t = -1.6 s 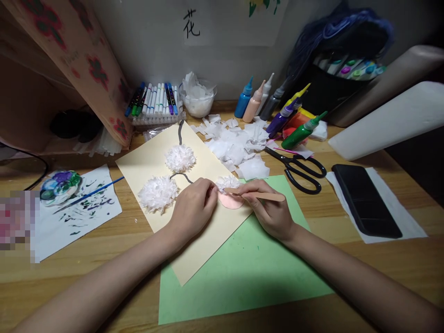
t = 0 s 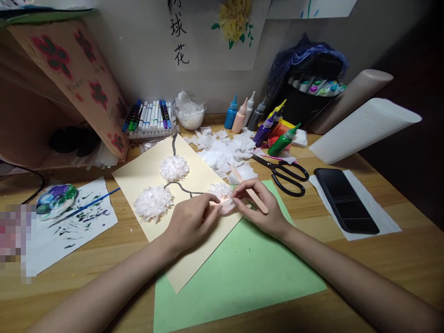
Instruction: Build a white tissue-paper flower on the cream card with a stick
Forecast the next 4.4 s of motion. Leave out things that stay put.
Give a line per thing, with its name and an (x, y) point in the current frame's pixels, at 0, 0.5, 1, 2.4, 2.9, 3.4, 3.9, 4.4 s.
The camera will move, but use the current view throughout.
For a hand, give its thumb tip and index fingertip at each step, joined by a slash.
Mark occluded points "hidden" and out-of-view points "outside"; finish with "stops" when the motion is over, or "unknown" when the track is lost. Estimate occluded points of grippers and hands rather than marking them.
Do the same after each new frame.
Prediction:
wooden craft stick: (250, 191) (260, 218) (253, 215) (257, 211) (253, 209) (252, 206) (249, 196) (254, 200)
white tissue piece: (228, 205) (223, 202) (222, 194) (222, 194) (222, 194) (222, 194) hidden hidden
black smartphone: (345, 200) (345, 200) (345, 200) (345, 200) (345, 200) (345, 200) (345, 200) (341, 190)
left hand: (217, 208)/(217, 203) (216, 202)/(214, 204) (214, 201)/(213, 201) (210, 196)/(205, 205) (210, 196)/(206, 205) (209, 197)/(206, 206) (209, 197)/(205, 207) (273, 252)/(271, 266)
right hand: (236, 200)/(239, 191) (272, 218)/(248, 228) (253, 214)/(243, 224) (258, 200)/(248, 222) (256, 197)/(244, 218) (252, 191)/(242, 212) (264, 213)/(251, 210) (330, 195)/(354, 185)

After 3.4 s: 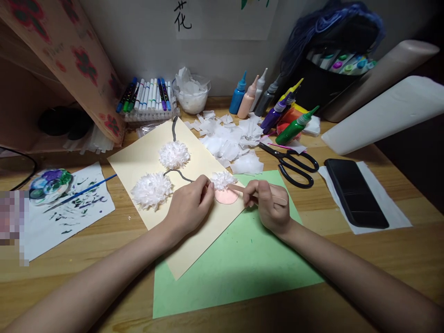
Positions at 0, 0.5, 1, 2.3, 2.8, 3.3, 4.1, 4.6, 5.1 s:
wooden craft stick: (257, 196) (254, 186) (258, 190) stops
white tissue piece: hidden hidden hidden hidden hidden (245, 163) (251, 165) (245, 193) (246, 199)
black smartphone: (355, 192) (355, 192) (352, 182) (357, 192) stops
left hand: (211, 186)/(207, 195) (210, 186)/(206, 196) (278, 244)/(275, 258) (303, 241)/(291, 249) (306, 247)/(295, 257) (303, 252)/(290, 255) (296, 229)/(285, 240) (235, 196)/(232, 197) (236, 200)/(234, 200)
right hand: (259, 180)/(246, 203) (269, 203)/(255, 201) (340, 187)/(367, 177) (369, 190)/(379, 189) (276, 174)/(271, 171) (250, 171)/(248, 168) (260, 169)/(262, 170) (258, 197)/(256, 198) (255, 190)/(253, 189)

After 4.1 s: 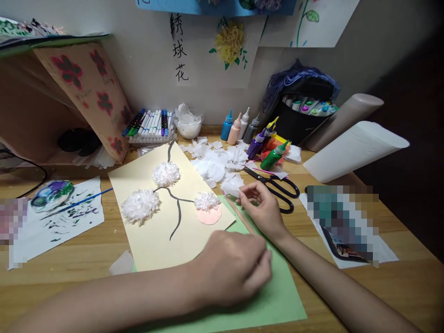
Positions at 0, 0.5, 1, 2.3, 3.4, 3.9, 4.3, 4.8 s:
wooden craft stick: (241, 216) (241, 216) (241, 216) (236, 207) (254, 193) (246, 233) (242, 222) (237, 206)
white tissue piece: (232, 189) (223, 215) (224, 220) (214, 205) (215, 208) (215, 207) (213, 204) (207, 202)
left hand: (262, 252)/(254, 264) (213, 216)/(213, 218) (215, 221)/(214, 221) (207, 207)/(205, 209) (208, 209)/(204, 215) (208, 208)/(204, 212) (206, 205)/(204, 208) (196, 199)/(198, 209)
right hand: (239, 193)/(242, 194) (234, 220)/(231, 220) (233, 213)/(231, 211) (243, 225)/(246, 230) (241, 198)/(240, 187) (231, 226)/(218, 221) (228, 218)/(218, 213) (224, 208)/(216, 207)

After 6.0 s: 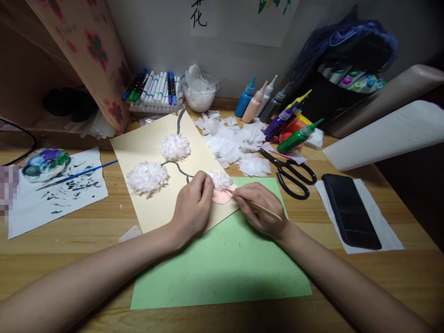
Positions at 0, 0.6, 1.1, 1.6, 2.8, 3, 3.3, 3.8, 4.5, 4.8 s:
wooden craft stick: (253, 204) (251, 194) (246, 168) (293, 172) (291, 170) (296, 174) (268, 192) (267, 196) (274, 197) (270, 194)
white tissue piece: hidden hidden hidden hidden (261, 165) (264, 166) (241, 194) (235, 189) (232, 184) (229, 184)
left hand: (210, 178)/(211, 190) (210, 178)/(211, 191) (210, 178)/(210, 191) (210, 180)/(208, 195) (210, 187)/(205, 203) (209, 187)/(205, 203) (214, 189)/(214, 198) (228, 192)/(223, 195) (228, 190)/(223, 194) (228, 194)/(220, 203)
right hand: (238, 199)/(232, 198) (235, 192)/(230, 189) (232, 176)/(227, 179) (281, 167)/(270, 160) (275, 167)/(271, 163) (274, 171)/(272, 167) (248, 192)/(247, 192) (253, 184)/(245, 178) (271, 184)/(257, 197) (263, 182)/(253, 195)

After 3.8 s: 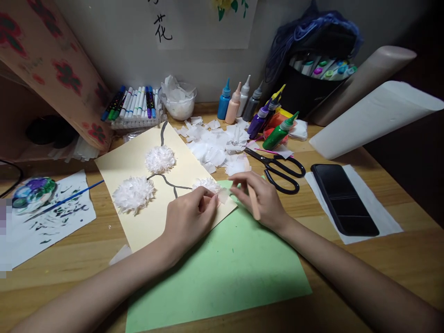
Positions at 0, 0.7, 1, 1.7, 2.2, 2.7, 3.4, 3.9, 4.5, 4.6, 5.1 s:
wooden craft stick: (253, 198) (259, 198) (255, 196) (249, 189) (249, 193) (263, 186) (257, 193) stops
white tissue piece: (222, 195) (219, 190) (215, 190) (211, 188) (211, 188) hidden hidden hidden hidden hidden hidden
black smartphone: (343, 199) (343, 199) (343, 199) (343, 199) (343, 199) (343, 199) (338, 185) (341, 195) stops
left hand: (215, 198)/(212, 202) (216, 197)/(212, 201) (215, 201)/(209, 211) (210, 202)/(204, 215) stops
right hand: (236, 189)/(230, 183) (252, 187)/(243, 201) (245, 185)/(239, 199) (237, 176)/(234, 193) (238, 178)/(234, 196) (255, 183)/(245, 181) (327, 196)/(359, 184) (359, 191)/(364, 189) (344, 206)/(355, 192) (345, 206)/(356, 191) (356, 204)/(362, 198)

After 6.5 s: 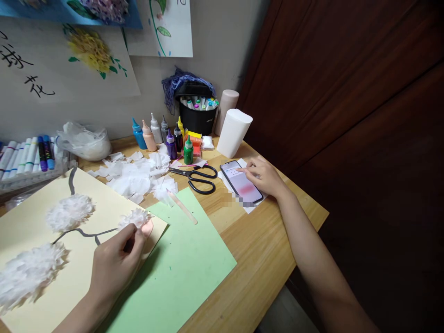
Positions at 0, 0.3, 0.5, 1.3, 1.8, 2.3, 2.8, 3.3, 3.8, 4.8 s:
wooden craft stick: (182, 207) (182, 207) (182, 207) (180, 218) (190, 204) (189, 184) (187, 187) (176, 199) (177, 221) (172, 223)
white tissue piece: hidden hidden hidden hidden hidden (167, 199) (164, 204) (153, 222) (150, 224) (144, 222)
left hand: (141, 233)/(130, 251) (141, 233)/(130, 252) (141, 233)/(130, 253) (140, 235)/(132, 254) (139, 237)/(132, 256) (137, 237)/(131, 256) (139, 234)/(133, 252) (151, 232)/(150, 240) (149, 233)/(146, 245) (144, 229)/(141, 242)
right hand: (244, 171)/(237, 175) (247, 174)/(240, 177) (249, 164)/(239, 158) (181, 215)/(182, 218) (180, 203)/(182, 209) (178, 197)/(176, 191) (173, 205)/(178, 200) (161, 216)/(170, 212) (181, 214)/(174, 231) (170, 219)/(170, 233)

